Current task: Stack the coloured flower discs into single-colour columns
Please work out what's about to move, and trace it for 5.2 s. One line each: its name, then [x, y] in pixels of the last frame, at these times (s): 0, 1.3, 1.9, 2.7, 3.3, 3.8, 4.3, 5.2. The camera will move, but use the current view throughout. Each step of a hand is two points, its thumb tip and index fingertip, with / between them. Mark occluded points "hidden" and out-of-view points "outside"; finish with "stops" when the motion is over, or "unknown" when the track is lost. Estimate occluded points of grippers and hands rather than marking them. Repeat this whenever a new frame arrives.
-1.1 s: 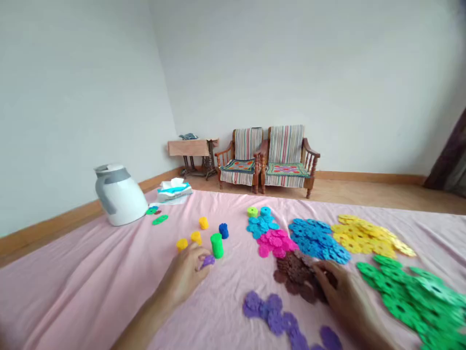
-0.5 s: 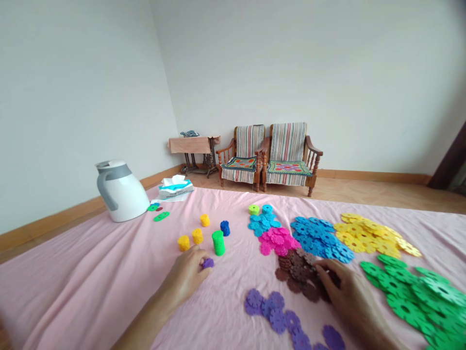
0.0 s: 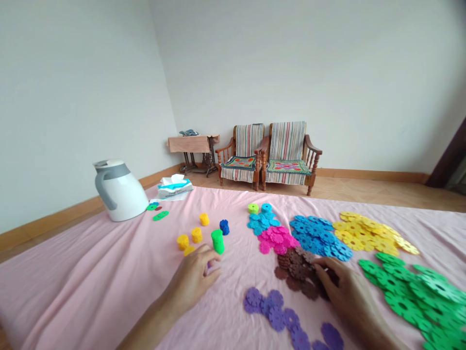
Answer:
stack of purple flower discs: [211, 262] [207, 262] [207, 262] [234, 280] [208, 263] [208, 263] [208, 268] [252, 279]
left hand: [220, 270]/[223, 267] [207, 266]/[208, 265] [209, 265]/[211, 262] [230, 288]/[235, 280] [205, 268]/[207, 268] [207, 271]/[214, 265] [206, 273]/[207, 270] [252, 295]/[253, 272]
right hand: [315, 265]/[311, 267] [317, 267]/[312, 268] [317, 267]/[312, 268] [316, 268]/[311, 269] [315, 269]/[312, 269] [315, 270]/[312, 269] [314, 269]/[311, 269] [298, 279]/[296, 288]

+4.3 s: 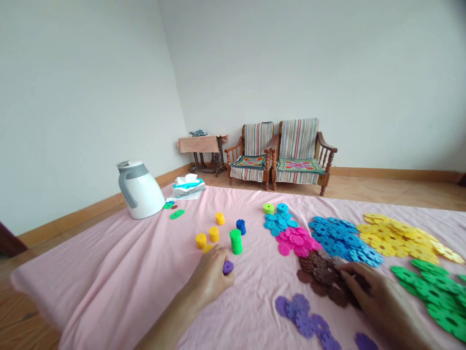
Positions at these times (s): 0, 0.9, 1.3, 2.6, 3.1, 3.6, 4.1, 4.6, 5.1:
stack of purple flower discs: [228, 266] [274, 280] stops
purple flower disc: hidden hidden hidden hidden [301, 299] [299, 289] [274, 274] [274, 275] hidden
left hand: [226, 272]/[228, 269] [276, 297]/[275, 273] [278, 293]/[277, 281] [276, 293]/[272, 278] [277, 292]/[278, 276] [276, 294]/[277, 276] [277, 293]/[276, 280] [276, 292]/[276, 277] [276, 290]/[278, 274]
right hand: [341, 273]/[336, 273] [327, 282]/[323, 291] [307, 330]/[298, 318] [282, 277]/[274, 255] [317, 309]/[300, 296] [307, 287]/[305, 290] [278, 272]/[282, 275] [281, 268]/[282, 276] [313, 332]/[294, 311]

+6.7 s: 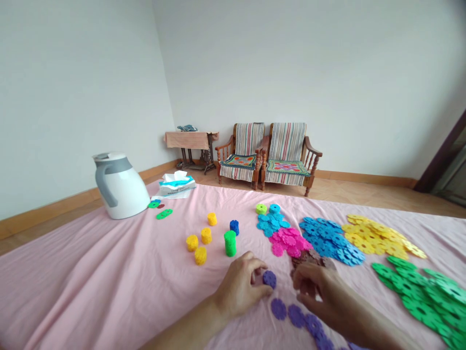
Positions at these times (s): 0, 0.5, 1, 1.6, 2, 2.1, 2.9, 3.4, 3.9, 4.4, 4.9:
purple flower disc: [296, 315] [298, 319] [270, 275] hidden hidden hidden hidden hidden hidden hidden hidden
purple flower disc: hidden hidden hidden hidden hidden hidden hidden hidden [316, 327] [316, 327] [309, 338]
left hand: [271, 296]/[271, 275] [270, 293]/[271, 275] [268, 292]/[273, 277] [270, 292]/[272, 276] [268, 290]/[272, 277] [269, 290]/[272, 275] [265, 289]/[265, 281] [263, 287]/[265, 285] [269, 285]/[274, 284] [321, 346]/[319, 335] outside/[314, 336]
right hand: [306, 297]/[298, 295] [312, 317]/[303, 312] [275, 271]/[280, 277] [297, 292]/[291, 291] [293, 317]/[283, 307] [293, 311]/[287, 306] [288, 276]/[277, 275] [283, 280]/[273, 283] [313, 254]/[305, 255] [343, 252]/[336, 248] [338, 252]/[331, 249]

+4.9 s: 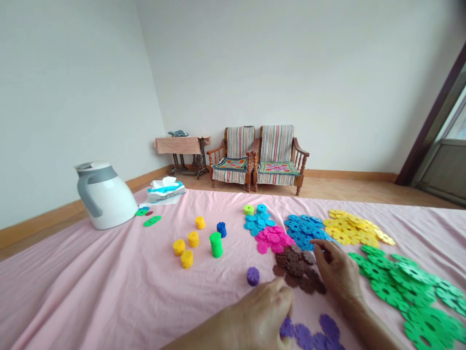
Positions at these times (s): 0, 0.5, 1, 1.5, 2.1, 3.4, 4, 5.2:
purple flower disc: [286, 328] [249, 266] [252, 271] hidden hidden hidden hidden hidden
purple flower disc: hidden [304, 334] [304, 334] [304, 334] [299, 333] [252, 270] [253, 271] hidden
left hand: [292, 347]/[291, 325] [248, 275]/[256, 267] [250, 281]/[258, 274] [265, 287]/[274, 275] outside/[304, 335] [252, 280]/[258, 272] [258, 294]/[258, 272] [255, 289]/[262, 285]

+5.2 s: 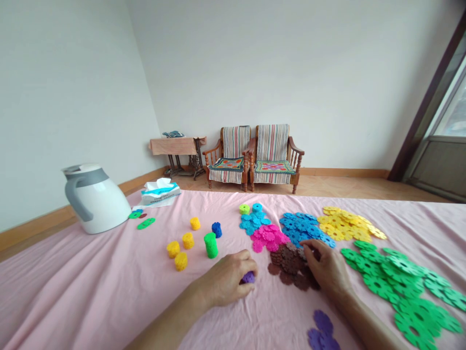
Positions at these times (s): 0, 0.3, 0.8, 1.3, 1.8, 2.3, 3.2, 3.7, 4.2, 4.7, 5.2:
purple flower disc: hidden hidden hidden hidden hidden hidden [269, 319] [269, 319] [266, 330] [264, 335] [256, 297]
left hand: [250, 289]/[257, 284] [249, 290]/[257, 282] [245, 286]/[251, 266] [255, 283]/[258, 263] outside/[347, 347] [290, 329]/[296, 319] [250, 284]/[261, 257] [275, 345]/[275, 313] outside/[270, 328] outside/[271, 331] [251, 314]/[256, 297]
right hand: [305, 246]/[299, 246] [305, 246]/[299, 246] [303, 247]/[296, 247] [311, 243]/[306, 242] [316, 242]/[310, 241] [312, 243]/[306, 243] stops

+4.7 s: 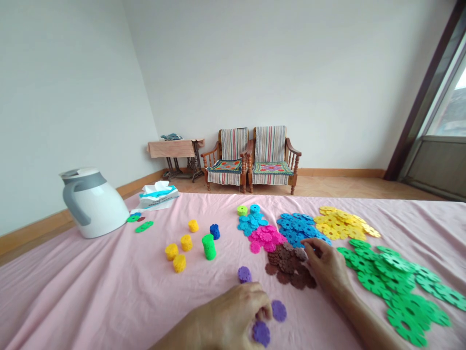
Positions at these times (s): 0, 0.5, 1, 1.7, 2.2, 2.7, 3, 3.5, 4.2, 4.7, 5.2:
purple flower disc: [261, 333] [253, 297] [242, 271] hidden hidden hidden hidden hidden hidden hidden hidden
purple flower disc: [278, 311] [278, 311] [278, 311] [278, 309] [269, 312] [242, 269] [244, 270] hidden hidden hidden hidden
left hand: outside/[268, 330] [248, 313]/[253, 296] [238, 280]/[244, 271] [283, 331]/[286, 316] [265, 320]/[270, 305] [238, 276]/[244, 268] [240, 277]/[246, 269] [236, 290]/[238, 276] [239, 287]/[240, 280] [241, 285]/[241, 280] [245, 288]/[248, 269]
right hand: [306, 244]/[301, 245] [306, 244]/[301, 244] [306, 244]/[301, 245] [306, 245]/[300, 245] [305, 245]/[300, 245] [306, 244]/[300, 246] [306, 244]/[300, 245] [275, 261]/[265, 260] [262, 278]/[251, 281] [263, 281]/[252, 283] [252, 283]/[249, 284]

